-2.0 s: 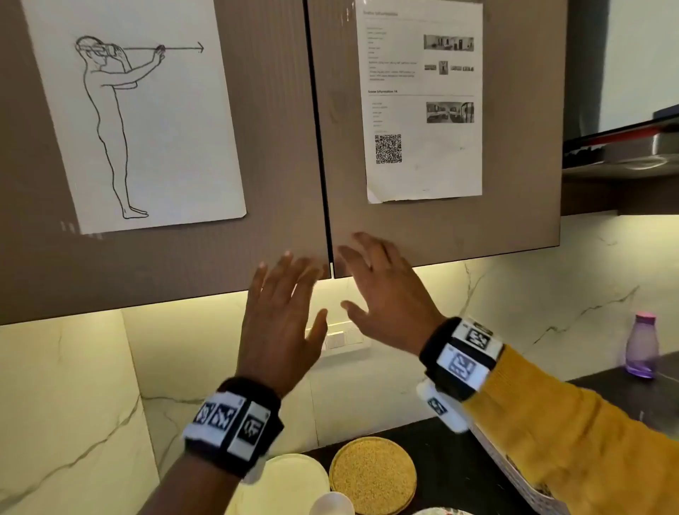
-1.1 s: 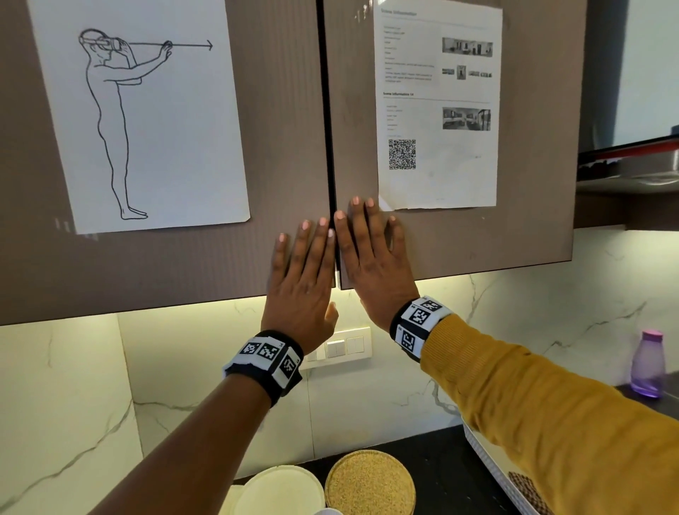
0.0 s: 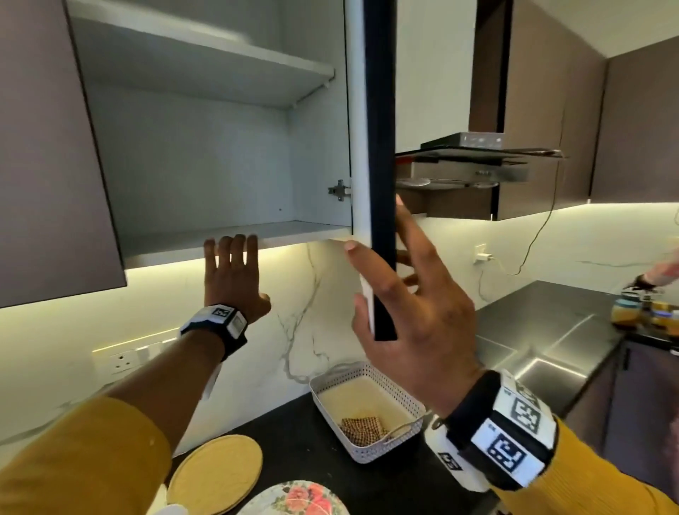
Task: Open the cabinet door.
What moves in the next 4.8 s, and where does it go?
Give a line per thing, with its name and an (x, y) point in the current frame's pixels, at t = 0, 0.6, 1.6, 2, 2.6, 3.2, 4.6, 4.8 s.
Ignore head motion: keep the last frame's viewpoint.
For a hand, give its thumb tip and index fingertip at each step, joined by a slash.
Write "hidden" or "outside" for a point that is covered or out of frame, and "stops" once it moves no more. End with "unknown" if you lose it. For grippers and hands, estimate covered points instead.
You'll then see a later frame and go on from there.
brown cabinet door with printed QR sheet: (377, 117) (508, 97) (504, 97) (494, 118) (494, 118) (494, 118) hidden hidden
brown cabinet door with figure drawing: (45, 149) (45, 149) (45, 149) (45, 149) outside outside hidden hidden
left hand: (263, 303)/(246, 241) (277, 300)/(247, 239) (276, 303)/(249, 239) (253, 281)/(241, 257) (140, 281)/(115, 280) (77, 293)/(83, 289) unknown
right hand: (356, 305)/(358, 242) (548, 270)/(558, 233) (514, 285)/(522, 224) (340, 297)/(334, 295) (179, 314)/(180, 316) (123, 269)/(121, 263) outside outside

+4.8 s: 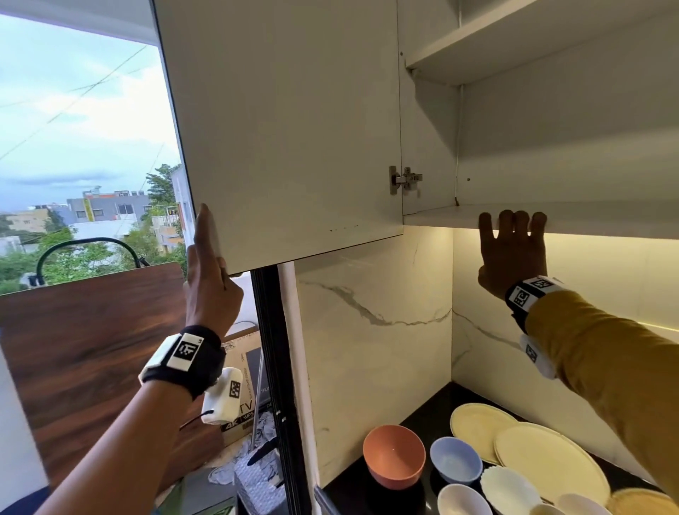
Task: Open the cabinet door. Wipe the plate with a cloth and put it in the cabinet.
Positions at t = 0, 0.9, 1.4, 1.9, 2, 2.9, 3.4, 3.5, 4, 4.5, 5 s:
brown cabinet door with figure drawing: (289, 117) (282, 147) (282, 147) hidden hidden hidden hidden hidden hidden hidden hidden
left hand: (213, 283)/(204, 208) (336, 333)/(348, 320) (489, 471)/(503, 476) outside outside outside outside outside outside outside outside
right hand: (495, 278)/(498, 224) (475, 272)/(486, 224) (500, 405)/(500, 415) outside outside outside outside outside outside outside outside

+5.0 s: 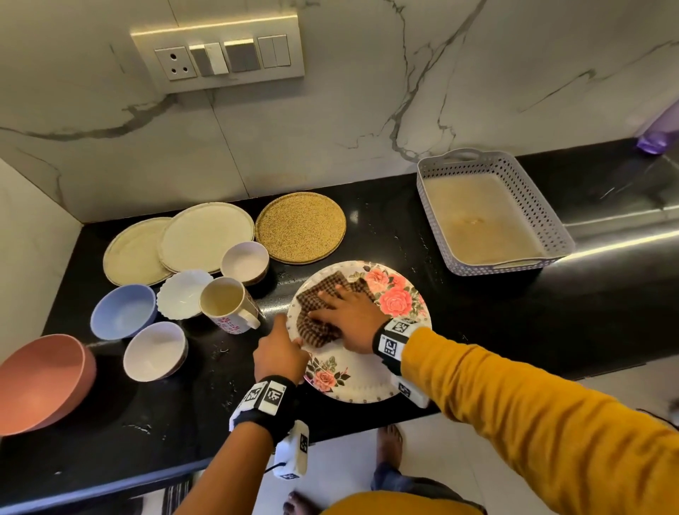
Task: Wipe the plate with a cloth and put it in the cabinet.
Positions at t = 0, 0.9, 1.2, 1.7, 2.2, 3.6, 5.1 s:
large white plate with rose pattern: (360, 331) (359, 333) (358, 332) (360, 328) (362, 331) (361, 342) (285, 254)
brown checkered cloth: (327, 306) (311, 306) (316, 333) (364, 290) (326, 323) (361, 354) (295, 160)
left hand: (303, 342)/(292, 324) (282, 336)/(289, 318) (283, 320)/(288, 322) (304, 346)/(295, 337) (299, 348)/(295, 337) (301, 295)/(300, 305) (198, 201)/(226, 256)
right hand: (332, 340)/(310, 311) (320, 336)/(292, 302) (328, 370)/(293, 337) (370, 316)/(350, 284) (336, 349)/(311, 317) (375, 378)/(348, 344) (294, 214)/(297, 155)

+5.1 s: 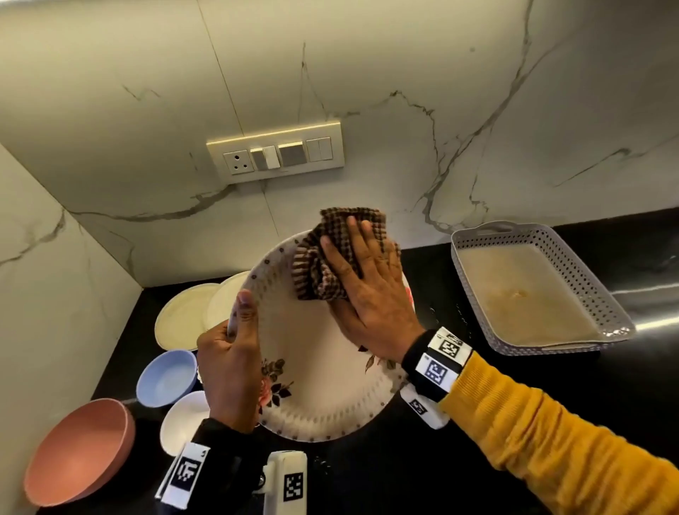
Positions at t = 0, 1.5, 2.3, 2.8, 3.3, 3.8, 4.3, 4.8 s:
large white plate with rose pattern: (321, 338) (277, 277) (289, 255) (296, 273) (310, 279) (306, 250) (306, 251) (311, 221)
brown checkered cloth: (335, 253) (359, 211) (371, 200) (329, 215) (314, 241) (388, 191) (374, 195) (399, 199)
left hand: (248, 293)/(266, 338) (162, 255)/(206, 276) (199, 242)/(211, 239) (237, 239)/(245, 238) (273, 251)/(274, 256) (221, 240)/(233, 243) (227, 222)/(230, 227) (243, 257)/(249, 254)
right hand: (332, 296)/(336, 243) (345, 235)/(361, 206) (353, 220)/(368, 195) (321, 226)/(325, 201) (322, 234)/(315, 213) (370, 206)/(387, 180) (361, 207)/(374, 183) (381, 221)/(397, 202)

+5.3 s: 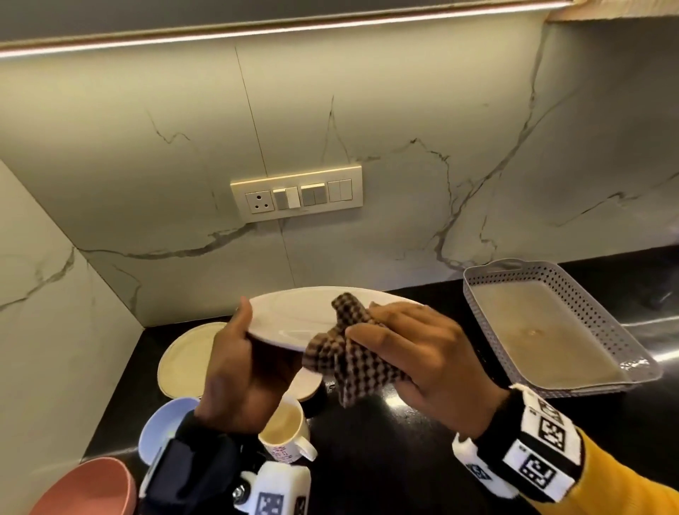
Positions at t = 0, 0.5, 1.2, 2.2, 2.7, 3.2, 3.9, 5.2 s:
large white plate with rose pattern: (334, 316) (346, 337) (357, 337) (336, 314) (324, 300) (321, 305) (333, 312) (270, 261)
brown checkered cloth: (350, 353) (322, 317) (326, 286) (334, 278) (338, 274) (296, 340) (320, 274) (381, 363)
left hand: (245, 297)/(296, 302) (263, 307)/(310, 289) (287, 303)/(327, 319) unknown
right hand: (373, 343)/(352, 324) (320, 363)/(319, 277) (332, 306)/(318, 246) unknown

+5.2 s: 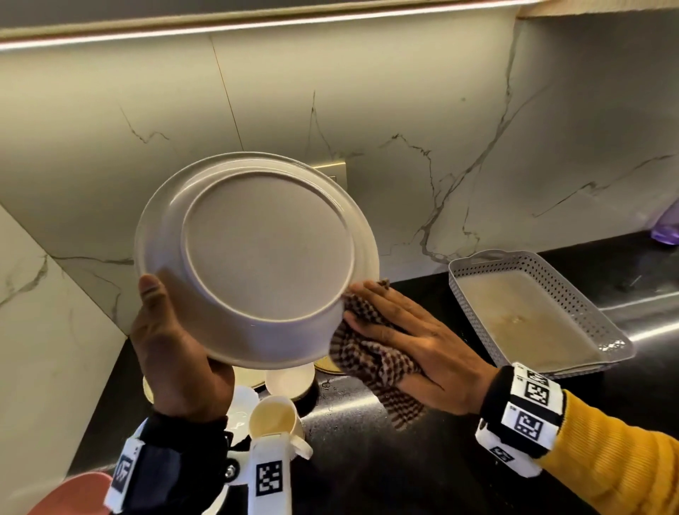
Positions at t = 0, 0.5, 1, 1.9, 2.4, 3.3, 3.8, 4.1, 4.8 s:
large white plate with rose pattern: (258, 259) (287, 269) (322, 296) (292, 306) (282, 284) (282, 292) (330, 308) (316, 307) (286, 286)
brown checkered cloth: (373, 356) (392, 272) (288, 311) (291, 331) (290, 359) (341, 299) (293, 316) (338, 254) (346, 345)
left hand: (141, 273)/(166, 264) (184, 271)/(231, 277) (226, 289)/(277, 297) (205, 290)/(252, 303) (163, 276)/(203, 275) (174, 274)/(222, 297) (223, 272)/(273, 300) (219, 273)/(249, 315) (171, 270)/(214, 256)
right hand: (377, 356)/(355, 306) (395, 265)/(390, 220) (285, 361)/(270, 277) (290, 348)/(274, 273) (300, 371)/(270, 303) (343, 292)/(334, 237) (289, 316)/(267, 237) (341, 241)/(337, 183) (334, 370)/(327, 308)

